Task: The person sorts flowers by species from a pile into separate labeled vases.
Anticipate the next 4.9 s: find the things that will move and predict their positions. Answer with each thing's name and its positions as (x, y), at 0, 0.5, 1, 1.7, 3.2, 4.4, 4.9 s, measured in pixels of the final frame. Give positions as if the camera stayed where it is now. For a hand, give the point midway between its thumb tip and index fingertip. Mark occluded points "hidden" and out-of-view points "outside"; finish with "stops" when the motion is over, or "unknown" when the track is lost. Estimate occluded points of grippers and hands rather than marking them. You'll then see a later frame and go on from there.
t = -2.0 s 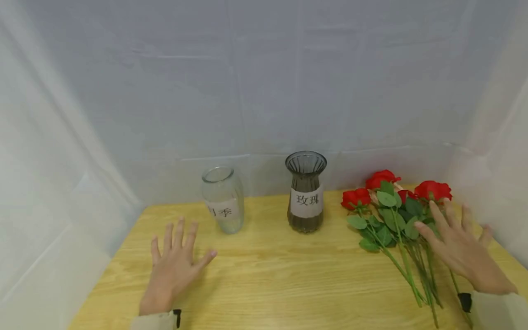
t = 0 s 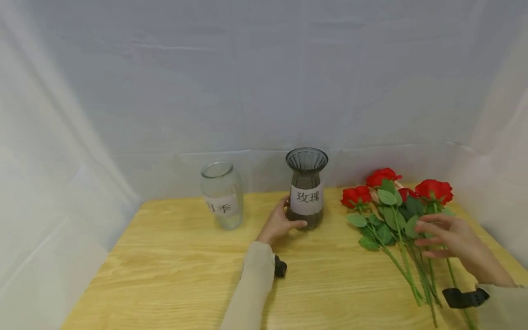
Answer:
red rose with stem: (383, 177) (383, 177) (383, 177) (383, 177) (427, 159) (453, 169) (461, 168)
right hand: (406, 220) (401, 226) (398, 232) (392, 237) (388, 212) (386, 193) (380, 186)

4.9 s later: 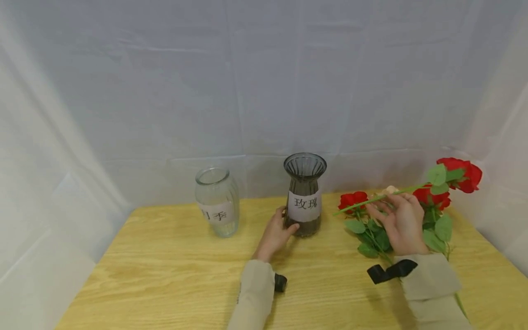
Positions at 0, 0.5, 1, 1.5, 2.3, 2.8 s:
red rose with stem: (460, 174) (476, 179) (479, 186) (482, 169) (463, 123) (410, 98)
right hand: (379, 192) (378, 179) (375, 174) (367, 165) (339, 154) (323, 158)

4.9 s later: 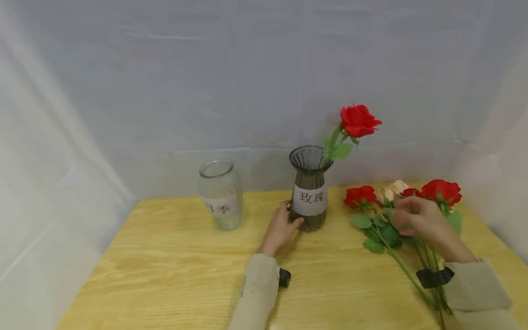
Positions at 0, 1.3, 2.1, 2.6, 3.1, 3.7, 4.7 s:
red rose with stem: (361, 196) (361, 196) (362, 196) (373, 172) (390, 162) (407, 152) (465, 170)
right hand: (380, 206) (389, 245) (385, 260) (386, 241) (384, 228) (377, 213) (381, 194)

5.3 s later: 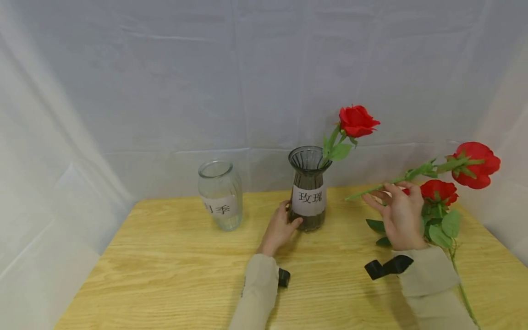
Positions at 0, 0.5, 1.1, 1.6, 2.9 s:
red rose with stem: (475, 165) (480, 170) (481, 167) (486, 137) (396, 95)
right hand: (380, 181) (374, 168) (366, 159) (354, 154) (316, 157)

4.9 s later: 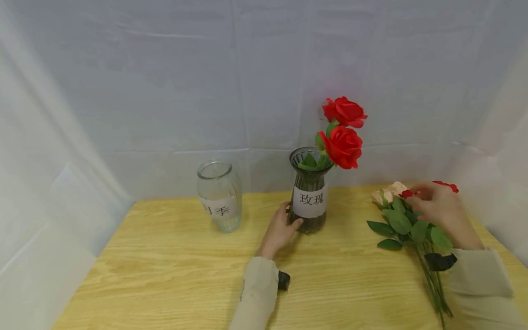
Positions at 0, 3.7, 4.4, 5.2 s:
red rose with stem: (446, 186) (466, 167) (469, 161) (459, 152)
right hand: (395, 193) (438, 247) (432, 225) (416, 203)

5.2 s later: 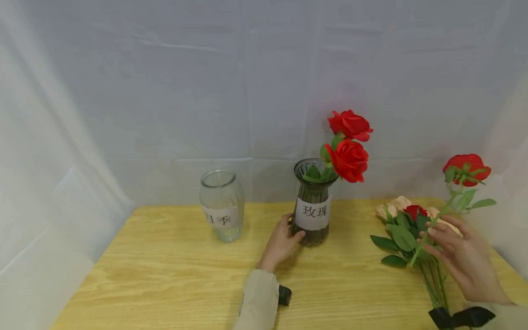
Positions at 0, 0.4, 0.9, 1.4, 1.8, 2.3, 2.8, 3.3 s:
red rose with stem: (467, 170) (488, 173) (486, 171) (506, 172) (509, 174) (527, 177) outside hidden
right hand: (422, 220) (414, 208) (402, 201) (395, 194) (388, 186) (384, 174) (378, 165) unknown

